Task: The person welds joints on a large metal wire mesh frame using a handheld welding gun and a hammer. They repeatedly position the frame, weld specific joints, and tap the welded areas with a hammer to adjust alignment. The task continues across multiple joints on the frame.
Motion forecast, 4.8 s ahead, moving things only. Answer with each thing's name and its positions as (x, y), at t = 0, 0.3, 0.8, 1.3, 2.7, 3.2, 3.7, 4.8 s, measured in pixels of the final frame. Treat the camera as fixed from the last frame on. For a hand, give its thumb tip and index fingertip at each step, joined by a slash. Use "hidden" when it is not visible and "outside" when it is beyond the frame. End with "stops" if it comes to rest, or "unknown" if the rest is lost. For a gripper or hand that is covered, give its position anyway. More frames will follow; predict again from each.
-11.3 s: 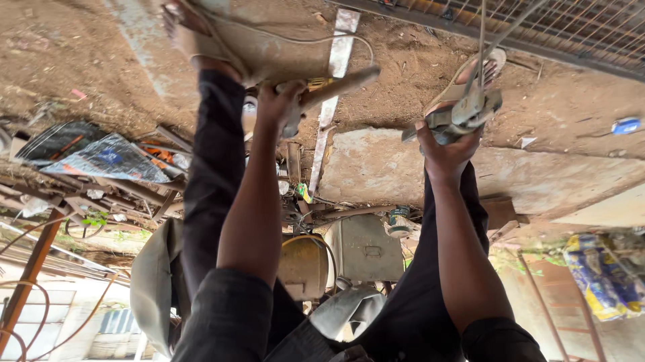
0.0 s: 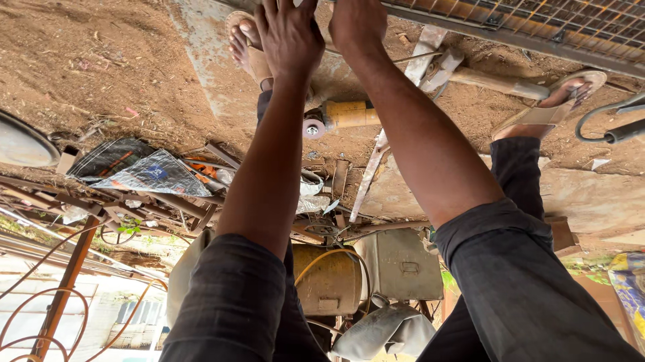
thin metal rod: hidden hidden hidden hidden hidden (394, 23) (375, 31) (413, 115)
left hand: (299, 15)/outside (292, 18)/outside (304, 32)/outside (312, 11)/(303, 7) outside (299, 13)/(323, 7) (320, 41)/(321, 38) (440, 153)/(437, 152)
right hand: (345, 17)/(347, 15) (340, 11)/(342, 9) (340, 25)/(345, 6) (341, 36)/(349, 9) unknown

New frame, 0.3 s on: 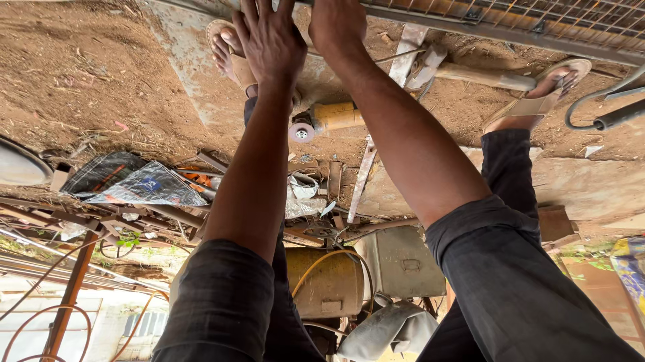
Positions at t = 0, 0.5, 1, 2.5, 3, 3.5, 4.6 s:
thin metal rod: hidden hidden hidden hidden (382, 22) (364, 31) (406, 113)
left hand: (277, 20)/outside (289, 34)/outside (297, 13)/(289, 10) outside (284, 15)/(307, 9) (307, 42)/(307, 40) (433, 149)/(429, 148)
right hand: (326, 12)/(327, 9) (326, 25)/(330, 7) (327, 36)/(334, 10) unknown

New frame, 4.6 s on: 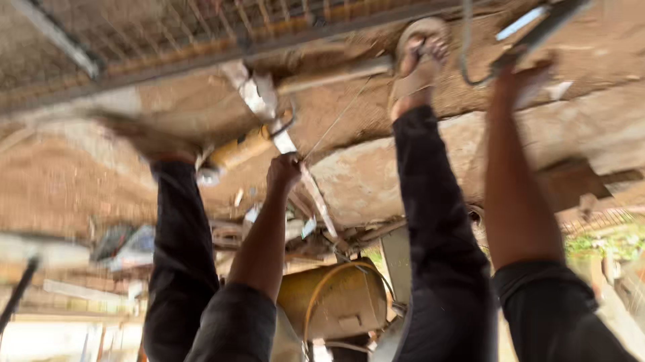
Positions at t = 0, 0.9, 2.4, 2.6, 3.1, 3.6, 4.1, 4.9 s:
wooden-handled hammer: (317, 79) (344, 83) (112, 109) (120, 103) (153, 68) (110, 60) (125, 52) (128, 42)
welding electrode holder with cable: (542, 30) (500, 121) (310, 82) (302, 82) (261, 50) (258, 42) (252, 41) (251, 35)
left hand: (303, 161)/(303, 160) (308, 89)/(282, 92) (134, 132)/(108, 138) (144, 133)/(123, 131) (198, 98)/(171, 89) (128, 84)/(106, 83) (150, 73)/(126, 74) (151, 64)/(127, 59)
right hand: (514, 59)/(545, 48) (463, 186)/(468, 147) (293, 131)/(311, 83) (287, 130)/(303, 88) (259, 96)/(270, 62) (247, 83)/(263, 55) stops

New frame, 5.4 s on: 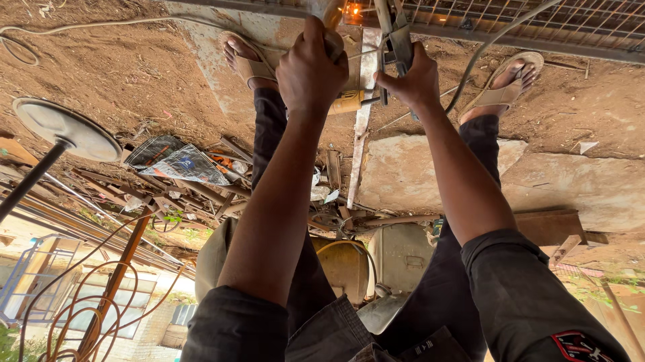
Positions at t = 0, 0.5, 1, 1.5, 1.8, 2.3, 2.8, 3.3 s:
wooden-handled hammer: (331, 25) (330, 27) (331, 26) (333, 27) (335, 29) (340, 30) (319, 46) (189, 62)
welding electrode holder with cable: (398, 40) (398, 41) (400, 39) (401, 38) (402, 37) (409, 41) (417, 54) (315, 56)
left hand: (326, 41)/(317, 35) (328, 46)/(316, 35) (327, 44)/(318, 36) (334, 44)/(319, 32) (335, 43)/(320, 35) (336, 44)/(325, 39) (334, 74)/(319, 58) (196, 71)/(186, 67)
right hand: (377, 77)/(400, 59) (380, 77)/(401, 60) (382, 74)/(401, 56) (383, 74)/(404, 56) (380, 71)/(404, 51) (384, 75)/(406, 53) (386, 86)/(415, 58) (312, 81)/(316, 69)

